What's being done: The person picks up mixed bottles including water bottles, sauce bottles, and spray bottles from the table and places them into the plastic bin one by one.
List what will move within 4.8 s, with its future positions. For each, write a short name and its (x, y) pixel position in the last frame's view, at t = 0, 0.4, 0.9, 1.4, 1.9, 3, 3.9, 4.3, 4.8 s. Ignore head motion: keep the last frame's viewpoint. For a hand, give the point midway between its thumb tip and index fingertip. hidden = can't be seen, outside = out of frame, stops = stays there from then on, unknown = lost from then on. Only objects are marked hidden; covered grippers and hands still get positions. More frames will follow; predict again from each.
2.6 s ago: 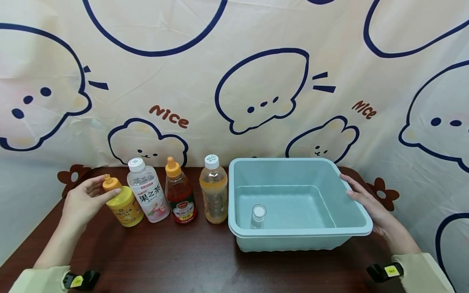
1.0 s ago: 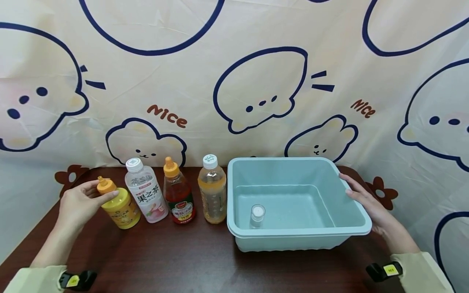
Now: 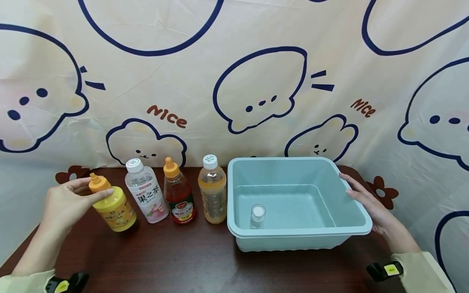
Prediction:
yellow squeeze bottle with orange cap: (114, 207) (114, 207) (115, 209) (119, 211) (127, 212) (145, 210) (157, 207) (161, 207) (167, 204)
left hand: (96, 183) (96, 183) (97, 185) (102, 186) (110, 184) (131, 183) (144, 180) (148, 179) (153, 175)

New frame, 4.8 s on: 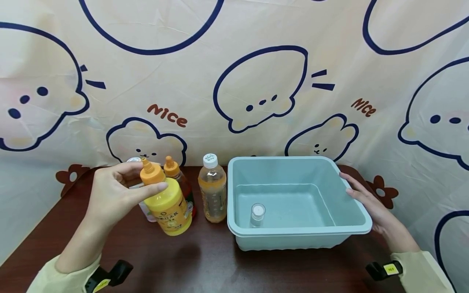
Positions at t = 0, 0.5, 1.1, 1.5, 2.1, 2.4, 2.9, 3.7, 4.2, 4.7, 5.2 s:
yellow squeeze bottle with orange cap: (167, 203) (172, 199) (179, 193) (187, 190) (197, 186) (201, 185) (208, 184) (218, 177) (225, 173) (232, 171) (242, 170)
left hand: (154, 174) (160, 171) (167, 163) (176, 161) (187, 156) (192, 156) (201, 152) (213, 148) (221, 145) (229, 143) (241, 142)

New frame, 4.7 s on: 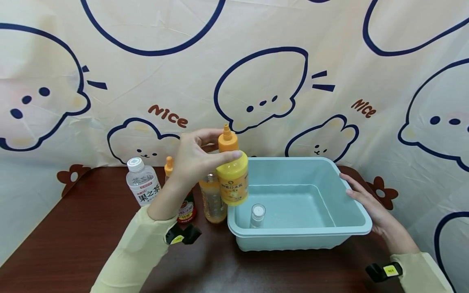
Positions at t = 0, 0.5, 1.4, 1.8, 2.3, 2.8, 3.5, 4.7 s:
yellow squeeze bottle with orange cap: (232, 172) (242, 171) (253, 171) (254, 173) (255, 177) (255, 181) (254, 184) (254, 190)
left hand: (230, 144) (241, 143) (253, 146) (257, 150) (257, 155) (258, 161) (256, 163) (256, 170)

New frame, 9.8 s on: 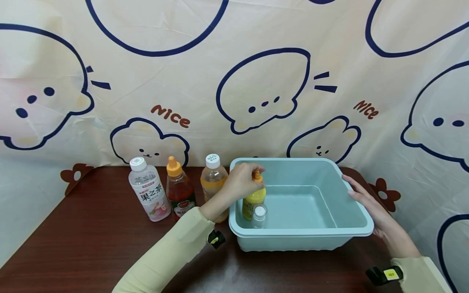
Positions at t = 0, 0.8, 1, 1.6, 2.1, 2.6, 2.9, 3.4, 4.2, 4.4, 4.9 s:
left hand: (261, 178) (261, 172) (260, 171) (259, 169) (255, 170) (251, 171) (247, 172) (241, 174) (230, 175) (227, 176) (221, 177)

